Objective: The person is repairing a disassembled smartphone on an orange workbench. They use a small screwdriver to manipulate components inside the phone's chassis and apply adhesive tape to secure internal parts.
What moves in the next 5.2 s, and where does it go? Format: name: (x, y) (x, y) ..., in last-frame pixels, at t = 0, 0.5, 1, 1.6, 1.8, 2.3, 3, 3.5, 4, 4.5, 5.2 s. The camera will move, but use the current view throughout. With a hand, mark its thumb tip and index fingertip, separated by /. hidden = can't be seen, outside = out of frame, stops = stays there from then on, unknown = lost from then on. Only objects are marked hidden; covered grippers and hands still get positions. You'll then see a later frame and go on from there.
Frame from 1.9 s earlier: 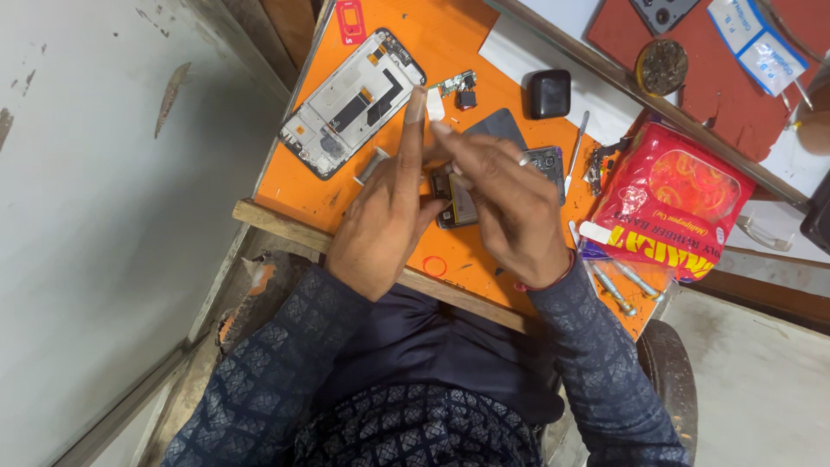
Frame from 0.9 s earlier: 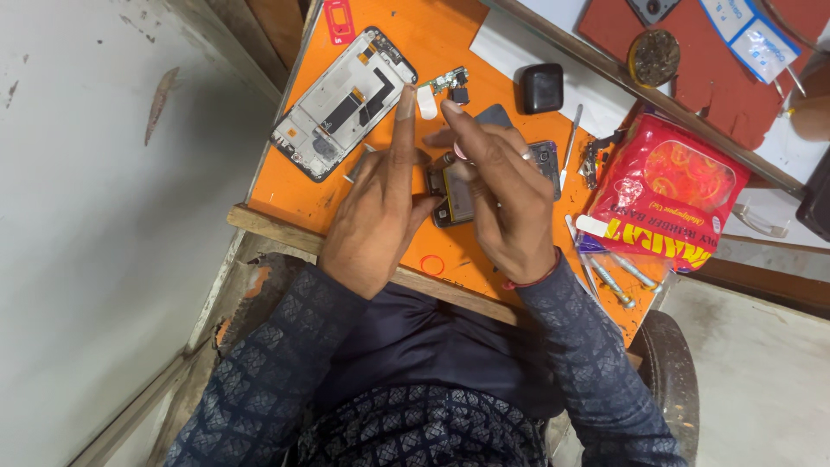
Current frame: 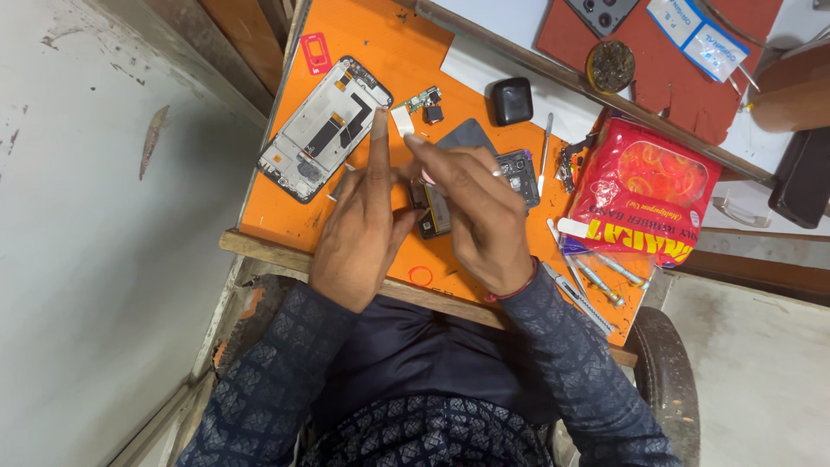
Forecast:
small grey screwdriver with red cap: (428, 180) (424, 193) (467, 168) (492, 181) (489, 180) (493, 181) (495, 180) (495, 179) (498, 179) (501, 179) (480, 203)
left hand: (413, 217)/(376, 119) (417, 215)/(377, 118) (419, 212)/(374, 114) (393, 202)/(432, 122) (395, 201)/(449, 123) (400, 193)/(480, 136) (395, 193)/(476, 131) (405, 186)/(490, 135) (425, 187)/(443, 57) (435, 200)/(431, 88) (410, 234)/(384, 142)
right hand: (438, 194)/(416, 152) (422, 190)/(409, 155) (472, 169)/(486, 118) (497, 180)/(526, 138) (494, 179)/(519, 136) (495, 179)/(521, 139) (497, 179)/(523, 139) (495, 177)/(522, 136) (500, 174)/(523, 140) (504, 175)/(527, 143) (475, 210)/(493, 169)

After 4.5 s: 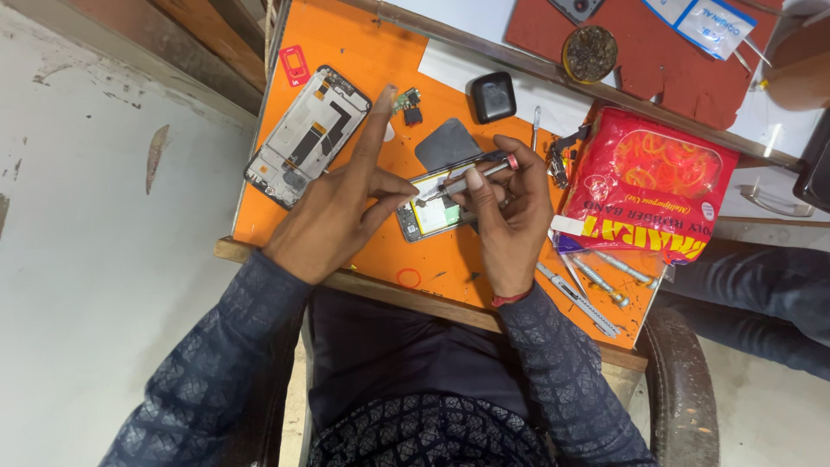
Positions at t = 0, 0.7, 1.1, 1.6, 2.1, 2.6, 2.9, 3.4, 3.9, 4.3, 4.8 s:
small grey screwdriver with red cap: (472, 179) (445, 205) (434, 204) (406, 213) (390, 211) (400, 213) (382, 220) (402, 219) (396, 209) (391, 215) (415, 207)
left hand: (403, 203)/(378, 93) (383, 238)/(344, 149) (384, 237)/(342, 150) (379, 236)/(337, 152) (366, 231)/(333, 151) (370, 231)/(332, 152) stops
right hand: (473, 175)/(497, 141) (443, 211)/(453, 170) (430, 210)/(439, 176) (400, 213)/(395, 185) (404, 224)/(375, 199) (415, 210)/(381, 189) (387, 227)/(366, 195) (402, 212)/(376, 183) (396, 218)/(375, 183) (400, 213)/(373, 183) (423, 206)/(390, 174)

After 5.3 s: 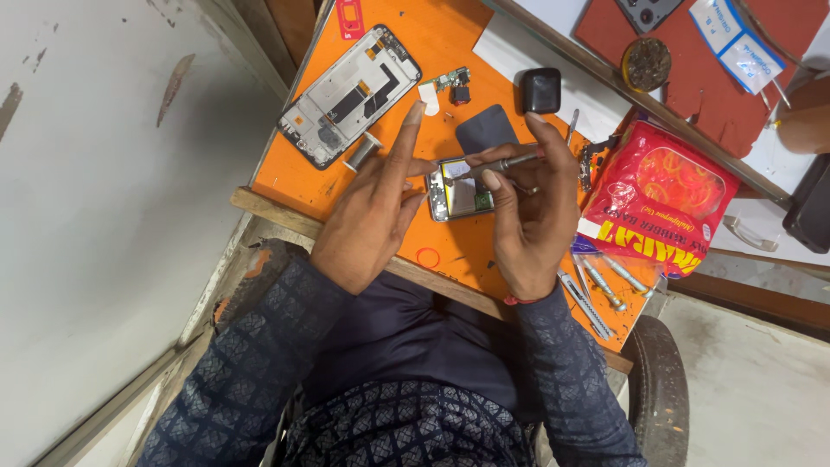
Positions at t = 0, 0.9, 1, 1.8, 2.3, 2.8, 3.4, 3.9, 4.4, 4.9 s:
small grey screwdriver with red cap: (495, 166) (503, 171) (507, 171) (509, 166) (505, 191) (484, 197) (453, 198) (450, 198) (449, 206) (453, 200)
left hand: (420, 203)/(410, 108) (417, 190)/(487, 138) (409, 187)/(476, 127) (440, 185)/(444, 90) (439, 224)/(416, 112) (434, 224)/(410, 116) (431, 225)/(413, 118) (432, 225)/(415, 120) (445, 216)/(469, 135) (460, 225)/(463, 125)
right hand: (487, 173)/(529, 126) (498, 175)/(538, 133) (498, 175)/(536, 133) (493, 171)/(534, 132) (497, 199)/(531, 156) (473, 204)/(499, 167) (462, 214)/(444, 173) (470, 206)/(437, 168) (465, 216)/(437, 189) (475, 210)/(453, 169)

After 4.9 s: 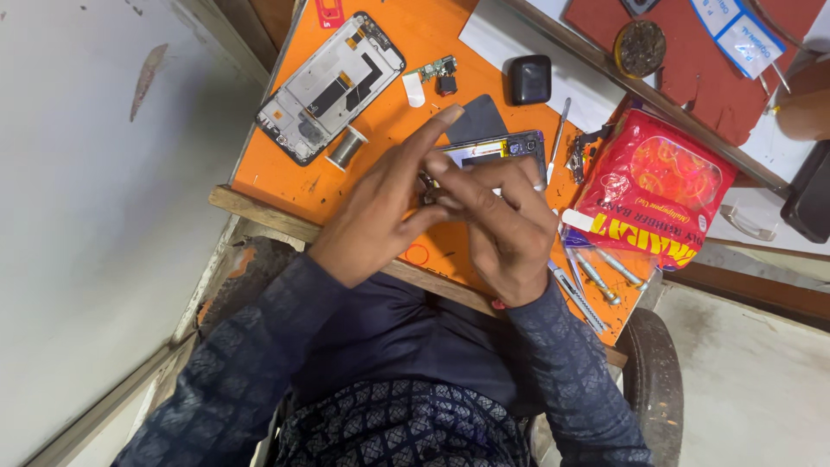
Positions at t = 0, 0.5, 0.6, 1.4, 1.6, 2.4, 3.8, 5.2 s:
small grey screwdriver with red cap: (438, 193) (441, 192) (439, 200) (451, 193) (449, 184) (502, 178) (499, 174) (470, 192)
left hand: (448, 217)/(448, 113) (427, 202)/(443, 109) (436, 212)/(446, 115) (440, 208)/(431, 98) (432, 230)/(432, 110) (413, 199)/(478, 138) (422, 194)/(448, 136) (419, 220)/(417, 124)
right hand: (462, 203)/(436, 160) (463, 209)/(433, 167) (449, 209)/(428, 170) (456, 203)/(442, 167) (476, 200)/(453, 158) (497, 183)/(541, 136) (491, 175)/(528, 143) (460, 200)/(483, 174)

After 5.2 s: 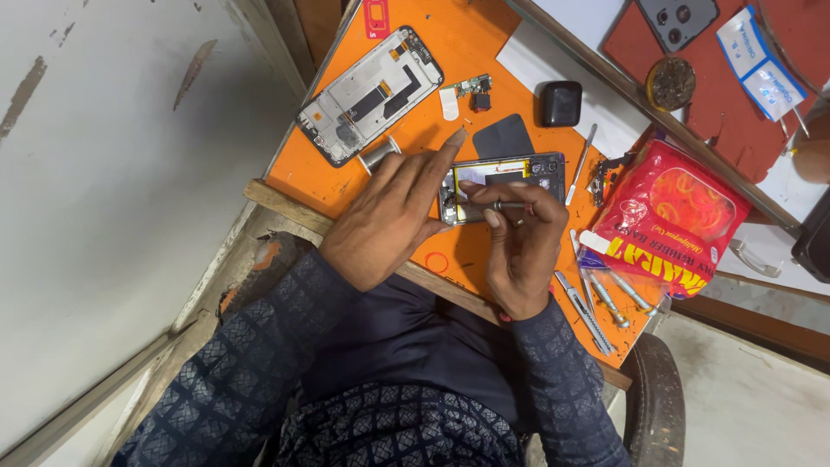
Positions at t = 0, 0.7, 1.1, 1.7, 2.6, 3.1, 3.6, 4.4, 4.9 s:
small grey screwdriver with red cap: (498, 205) (458, 210) (466, 202) (482, 199) (485, 200) (474, 197) (502, 186) (462, 208) (459, 208)
right hand: (486, 213)/(513, 189) (454, 213)/(462, 194) (467, 208)/(463, 180) (490, 208)/(474, 168) (484, 200)/(474, 165) (475, 206)/(486, 161) (496, 194)/(518, 140) (458, 212)/(466, 178) (469, 217)/(453, 183)

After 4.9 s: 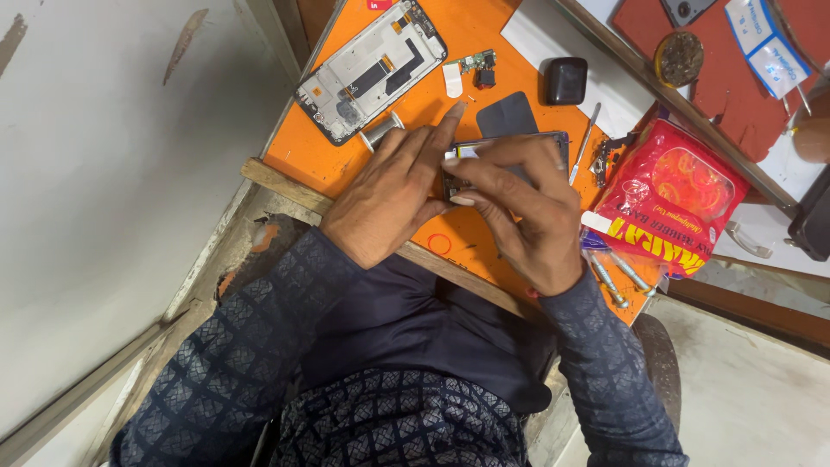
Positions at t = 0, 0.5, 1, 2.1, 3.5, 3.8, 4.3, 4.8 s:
small grey screwdriver with red cap: (463, 185) (479, 180) (483, 173) (476, 177) (494, 182) (495, 187) stops
right hand: (473, 196)/(457, 159) (484, 181)/(469, 140) (488, 188)/(478, 143) (494, 183)/(492, 148) (527, 201)/(507, 175) (500, 203)/(495, 177) stops

